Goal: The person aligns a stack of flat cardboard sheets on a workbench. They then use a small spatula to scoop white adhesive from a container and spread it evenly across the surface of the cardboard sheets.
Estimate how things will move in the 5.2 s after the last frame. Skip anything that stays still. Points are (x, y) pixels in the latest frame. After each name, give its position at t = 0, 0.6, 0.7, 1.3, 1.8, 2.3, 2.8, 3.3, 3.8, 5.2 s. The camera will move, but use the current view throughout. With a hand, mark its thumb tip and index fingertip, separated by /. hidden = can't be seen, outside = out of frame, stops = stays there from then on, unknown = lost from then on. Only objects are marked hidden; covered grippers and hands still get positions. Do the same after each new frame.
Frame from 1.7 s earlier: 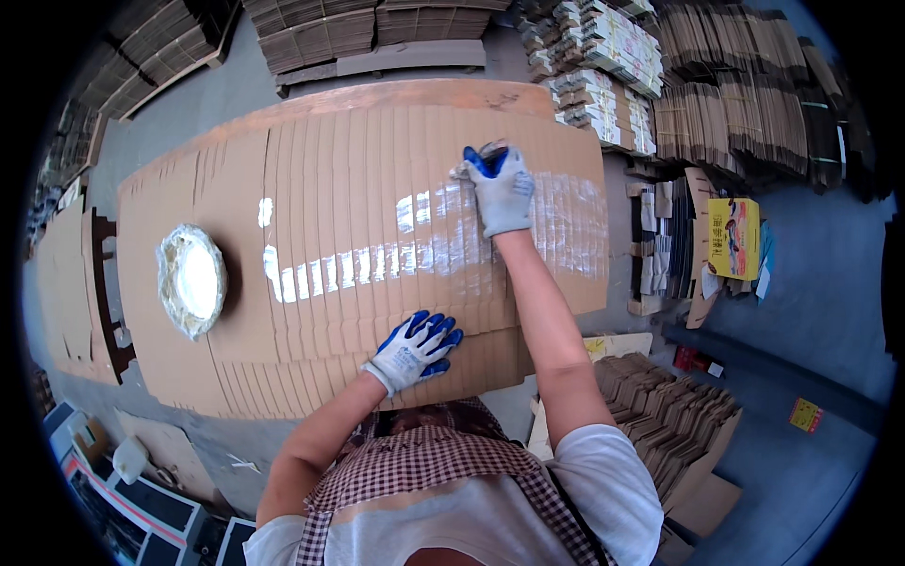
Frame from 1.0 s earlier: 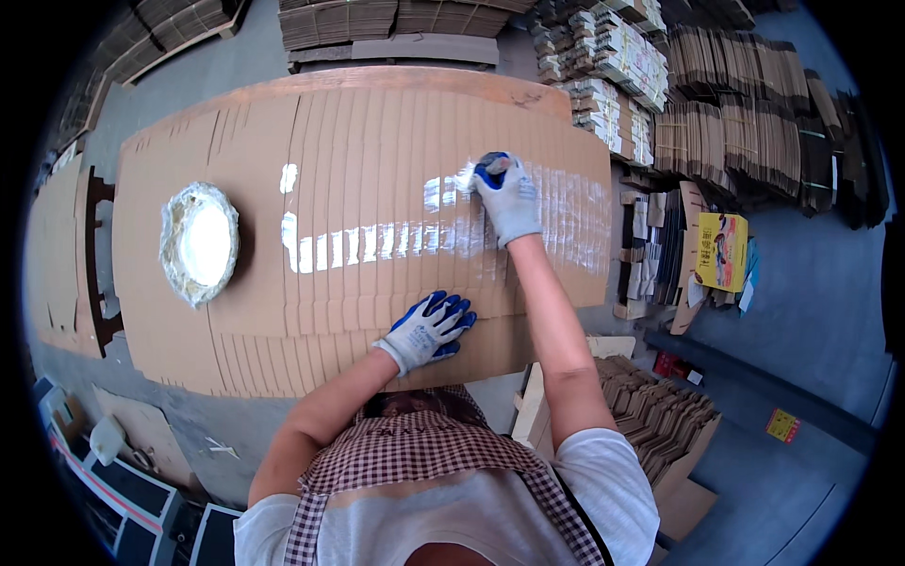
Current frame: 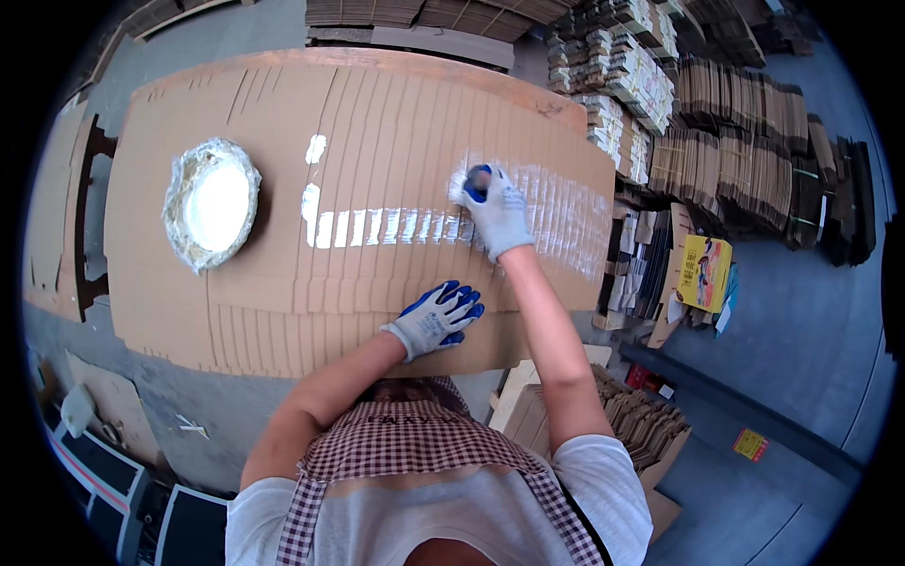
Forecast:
glue brush with red-tipped handle: (474, 181) (475, 237) (483, 245) (511, 274) (514, 267) (518, 251) (530, 232) (506, 211) (548, 205) (553, 241)
right hand: (466, 186)/(483, 171) (462, 243)/(482, 223) (472, 251)/(493, 231) (505, 282)/(522, 273) (514, 274)/(533, 267) (516, 249)/(533, 247) (511, 229)/(527, 234) (496, 206)/(512, 208) (528, 196)/(547, 202) (540, 251)/(551, 233)

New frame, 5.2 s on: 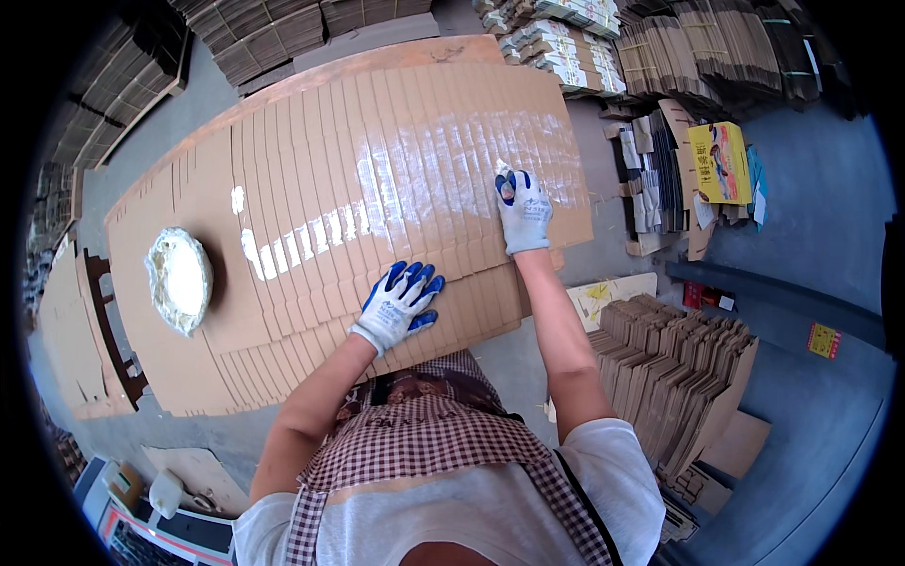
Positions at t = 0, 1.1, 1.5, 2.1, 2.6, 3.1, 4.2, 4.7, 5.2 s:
glue brush with red-tipped handle: (506, 183) (528, 221) (519, 224) (550, 183) (574, 214) (542, 214) (588, 214) (520, 227) (525, 218)
left hand: (434, 318)/(441, 279) (433, 316)/(439, 278) (476, 331)/(481, 292) (510, 302)/(515, 265) stops
right hand: (497, 198)/(500, 176) (522, 236)/(534, 218) (511, 238)/(523, 218) (544, 195)/(555, 180) (559, 223)/(570, 207) (547, 218)/(559, 206) (577, 222)/(586, 212) (526, 245)/(532, 227) (521, 242)/(522, 217)

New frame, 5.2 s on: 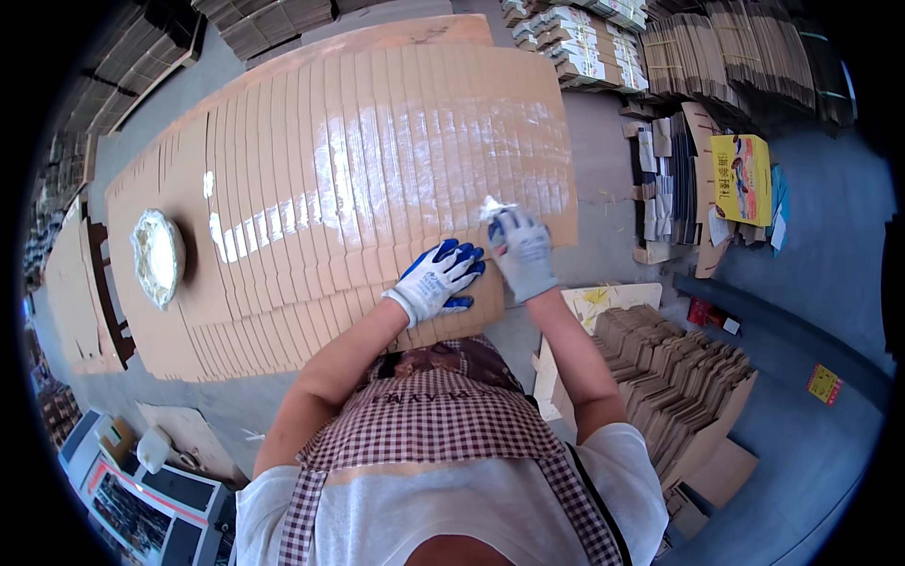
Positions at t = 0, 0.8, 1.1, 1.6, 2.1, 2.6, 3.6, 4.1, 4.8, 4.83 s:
glue brush with red-tipped handle: (496, 216) (512, 203) (513, 203) (524, 155) (576, 114) (568, 97) (521, 79) (484, 79) (533, 170) (523, 178)
right hand: (490, 243)/(492, 216) (524, 203)/(529, 189) (507, 213)/(521, 196) (529, 161)/(536, 151) (573, 108)/(587, 114) (558, 92)/(577, 95) (507, 72)/(529, 74) (470, 74)/(493, 72) (513, 173)/(537, 163) (508, 181)/(531, 170)

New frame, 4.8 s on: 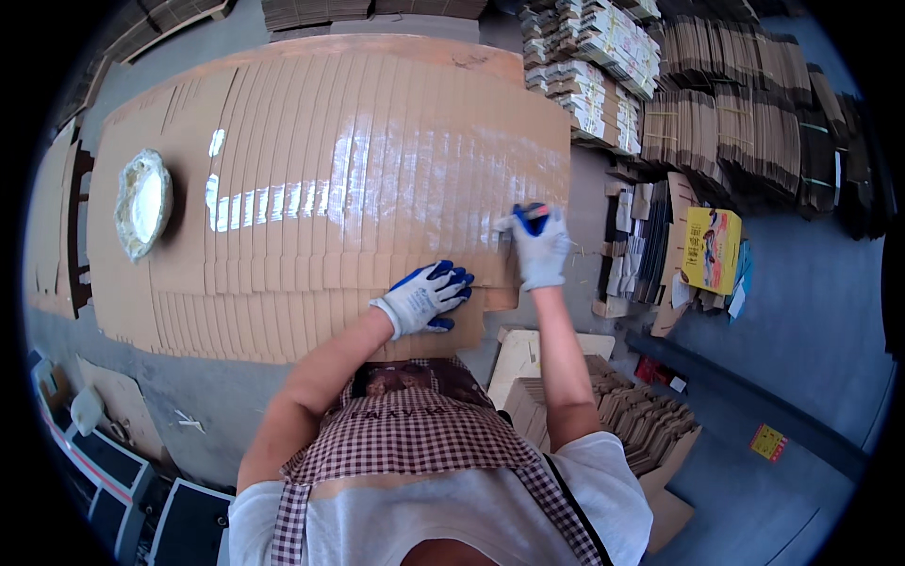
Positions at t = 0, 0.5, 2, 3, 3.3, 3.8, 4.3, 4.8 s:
glue brush with red-tipped handle: (525, 216) (500, 245) (525, 258) (571, 259) (577, 254) (593, 240) (581, 216) (559, 219)
right hand: (510, 217)/(532, 211) (487, 247)/(509, 239) (509, 251)/(527, 249) (568, 253)/(583, 257) (571, 248)/(584, 252) (586, 235)/(600, 236) (575, 222)/(590, 216) (551, 219)/(572, 207)

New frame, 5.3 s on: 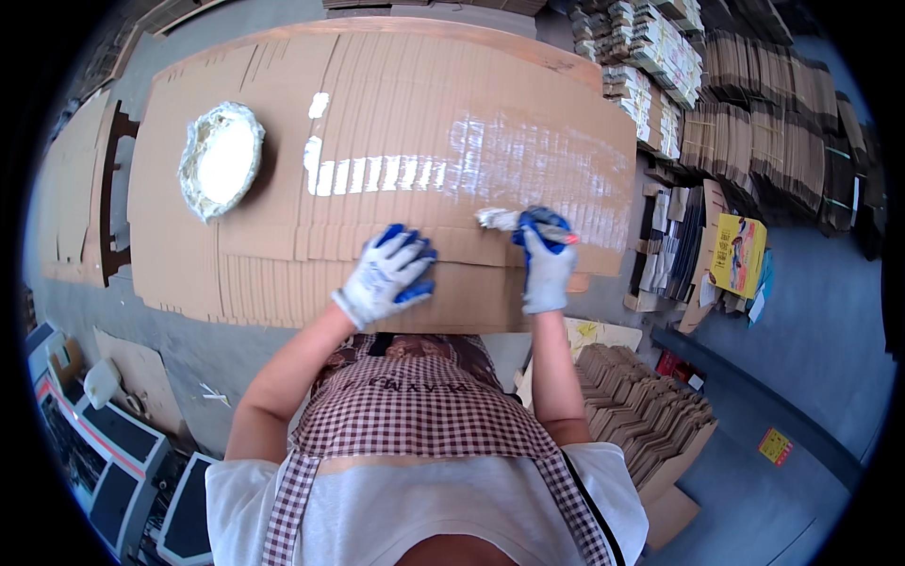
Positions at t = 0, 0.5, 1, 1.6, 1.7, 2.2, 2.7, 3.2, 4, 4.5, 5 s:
glue brush with red-tipped handle: (523, 222) (430, 203) (327, 147) (336, 86) (336, 83) (314, 112) (314, 153) (314, 195) (326, 185) (363, 195) (461, 207)
left hand: (428, 290)/(430, 256) (340, 259)/(343, 226) (301, 215)/(303, 189) (304, 219)/(305, 191) (305, 218)/(307, 191) (305, 219)/(306, 191) (304, 215)/(303, 189) stops
right hand: (521, 225)/(533, 215) (419, 211)/(440, 192) (317, 162)/(335, 142) (330, 91)/(340, 78) (332, 87)/(342, 72) (305, 124)/(321, 106) (303, 164)/(319, 144) (300, 208)/(318, 184) (317, 197)/(326, 170) (347, 203)/(371, 188) (444, 201)/(473, 197)

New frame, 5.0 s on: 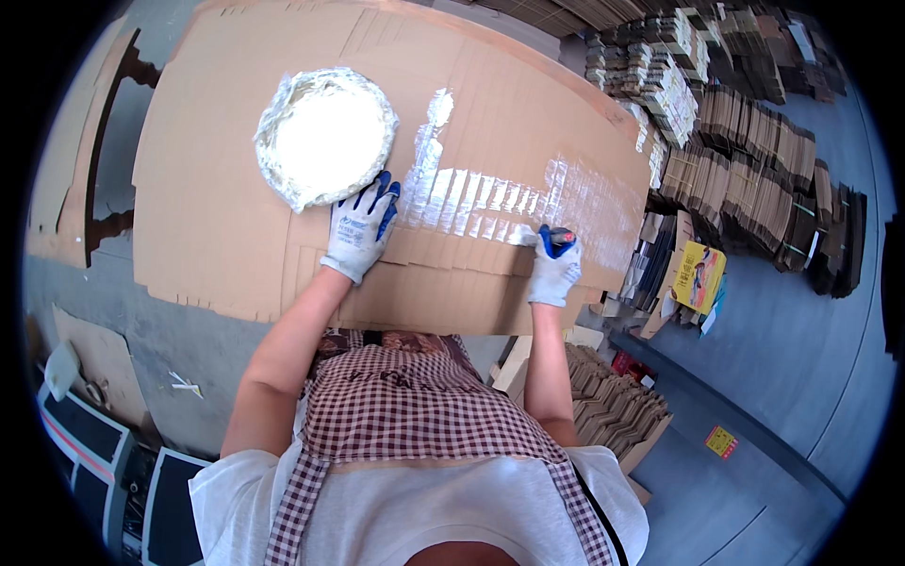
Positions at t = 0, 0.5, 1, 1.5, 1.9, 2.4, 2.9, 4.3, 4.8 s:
glue brush with red-tipped handle: (549, 236) (538, 240) (565, 246) (484, 231) (526, 220) (478, 198) (440, 188) (514, 116) (531, 143)
right hand: (536, 229)/(558, 230) (525, 234)/(543, 230) (556, 245)/(572, 241) (474, 274)/(473, 250) (509, 252)/(515, 230) (461, 240)/(464, 213) (431, 238)/(424, 203) (494, 117)/(518, 112) (516, 144)/(537, 140)

